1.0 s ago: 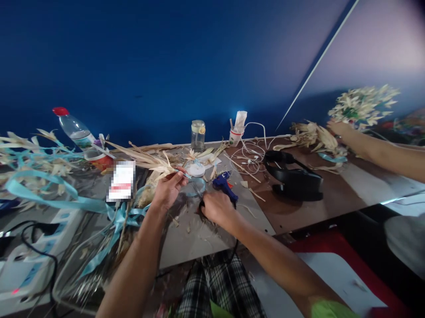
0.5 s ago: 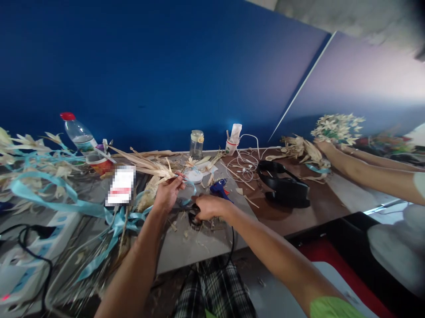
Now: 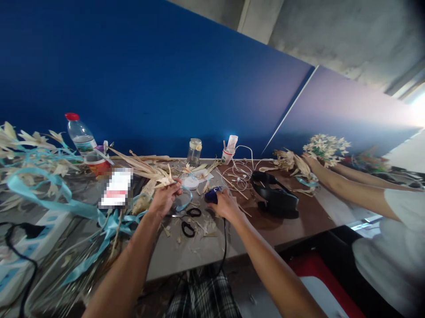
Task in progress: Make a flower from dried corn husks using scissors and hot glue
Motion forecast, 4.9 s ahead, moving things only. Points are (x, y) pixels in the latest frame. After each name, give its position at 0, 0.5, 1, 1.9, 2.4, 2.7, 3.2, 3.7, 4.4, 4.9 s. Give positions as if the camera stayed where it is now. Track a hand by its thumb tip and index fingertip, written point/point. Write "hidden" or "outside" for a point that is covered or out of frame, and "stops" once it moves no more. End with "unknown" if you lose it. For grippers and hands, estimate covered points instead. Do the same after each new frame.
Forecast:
blue hot glue gun: (214, 195) (217, 195) (225, 187) (210, 196) stops
right hand: (210, 204)/(217, 196) (220, 202)/(223, 194) (217, 191)/(214, 187) (201, 203)/(200, 203) stops

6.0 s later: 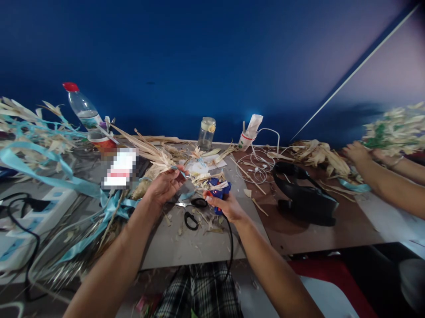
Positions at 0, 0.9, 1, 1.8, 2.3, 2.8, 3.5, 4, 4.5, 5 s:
right hand: (207, 197)/(205, 195) (206, 196)/(205, 194) (205, 195)/(205, 194) (204, 198)/(207, 200) (209, 195)/(209, 198) (209, 197)/(210, 200) (210, 195)/(211, 198) (216, 193)/(221, 183) (196, 181)/(190, 187) (191, 178)/(190, 179)

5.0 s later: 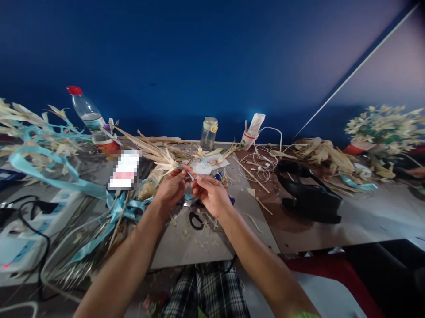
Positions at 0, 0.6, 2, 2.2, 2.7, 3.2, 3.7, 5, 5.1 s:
corn husk flower: (169, 162) (172, 161) (193, 166) (187, 169) (185, 166) (210, 163) (208, 166) (215, 166) (215, 166)
light blue ribbon: (190, 185) (195, 185) (194, 190) (194, 189) (193, 191) (196, 191) (203, 184) (207, 185) (207, 185)
left hand: (189, 171)/(187, 170) (188, 170)/(187, 170) (201, 179)/(193, 181) (201, 178)/(193, 181) (200, 177)/(197, 179) (200, 177)/(202, 179) (204, 180)/(202, 185) (212, 183)/(205, 185) (212, 182)/(206, 187)
right hand: (196, 178)/(194, 180) (208, 174)/(201, 180) (197, 185)/(196, 186) (192, 190)/(195, 193) (193, 185)/(194, 188) (199, 181)/(203, 187) (210, 173)/(205, 176) (209, 173)/(210, 177) (209, 173)/(210, 177)

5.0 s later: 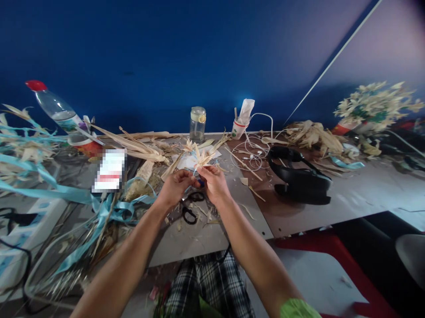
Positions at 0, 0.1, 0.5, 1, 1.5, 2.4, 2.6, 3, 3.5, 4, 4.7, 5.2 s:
blue hot glue gun: (213, 179) (213, 179) (213, 179) (213, 179) (213, 179) (213, 179) (213, 179) (207, 180) (207, 179) (228, 173) (212, 180) (211, 179)
corn husk flower: (203, 159) (202, 159) (201, 160) (201, 159) (187, 151) (195, 158) (194, 154) (183, 151) (183, 151) (178, 151) (183, 152) (182, 152)
light blue ribbon: (196, 179) (196, 179) (194, 179) (195, 178) (190, 181) (192, 177) (192, 176) (186, 178) stops
left hand: (200, 177)/(194, 180) (200, 176)/(196, 181) (195, 176)/(194, 182) (194, 178)/(197, 177) (189, 171)/(186, 168) (190, 175)/(192, 171) (190, 175)/(192, 170) (187, 172)/(187, 165) (185, 171)/(184, 166) (181, 169)/(180, 164) (185, 169)/(183, 167) (185, 169)/(184, 167)
right hand: (197, 167)/(199, 171) (197, 167)/(198, 171) (198, 168)/(193, 169) (198, 167)/(194, 170) (200, 166)/(200, 164) (195, 164)/(199, 170) (193, 165)/(194, 168) (209, 175)/(210, 172) (209, 189)/(211, 180) (225, 177)/(219, 173) (201, 186)/(200, 184) (200, 186)/(201, 189)

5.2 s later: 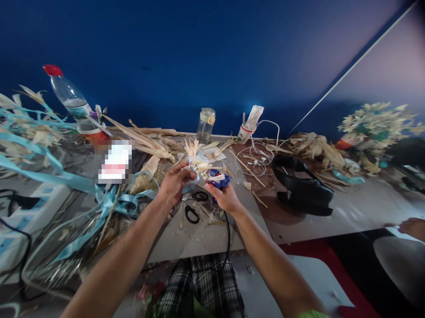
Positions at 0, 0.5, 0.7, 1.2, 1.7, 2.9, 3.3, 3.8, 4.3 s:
blue hot glue gun: (218, 179) (219, 179) (220, 180) (219, 179) (221, 177) (228, 177) (228, 174) (215, 181) (214, 184)
corn husk flower: (192, 150) (192, 150) (193, 150) (192, 149) (193, 150) (191, 149) (187, 149) (191, 147) (210, 152)
light blue ribbon: (193, 179) (193, 179) (194, 179) (194, 179) (194, 179) (194, 179) (192, 180) (192, 180) (200, 174)
left hand: (193, 167)/(191, 165) (193, 168)/(192, 166) (192, 168)/(192, 166) (192, 167)/(191, 165) (193, 168)/(193, 165) (192, 167)/(192, 163) (188, 164)/(190, 160) (190, 164)/(191, 161) (199, 173)/(203, 166)
right hand: (206, 185)/(206, 188) (207, 184)/(206, 184) (207, 185)/(205, 185) (206, 185)/(206, 184) (209, 183)/(208, 183) (214, 182)/(211, 180) (222, 178)/(225, 177) (221, 185)/(222, 176) (202, 168)/(206, 170)

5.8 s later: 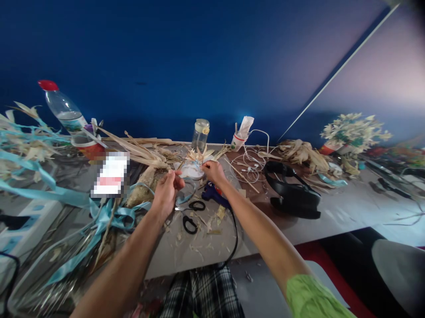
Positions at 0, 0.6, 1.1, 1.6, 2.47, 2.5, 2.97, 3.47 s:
light blue ribbon: (188, 191) (188, 192) (188, 191) (175, 186) (184, 188) (184, 187) (172, 189) (180, 191)
left hand: (174, 169)/(181, 173) (175, 169)/(182, 174) (180, 171)/(184, 176) (196, 212)/(194, 209) (188, 169)/(190, 174) (180, 165)/(181, 169) (140, 176)/(136, 176) unknown
right hand: (202, 167)/(201, 170) (202, 169)/(200, 172) (212, 166)/(211, 162) (203, 184)/(196, 180) (206, 180)/(198, 179) (206, 179)/(198, 178) (196, 183)/(196, 182) (199, 183)/(196, 179)

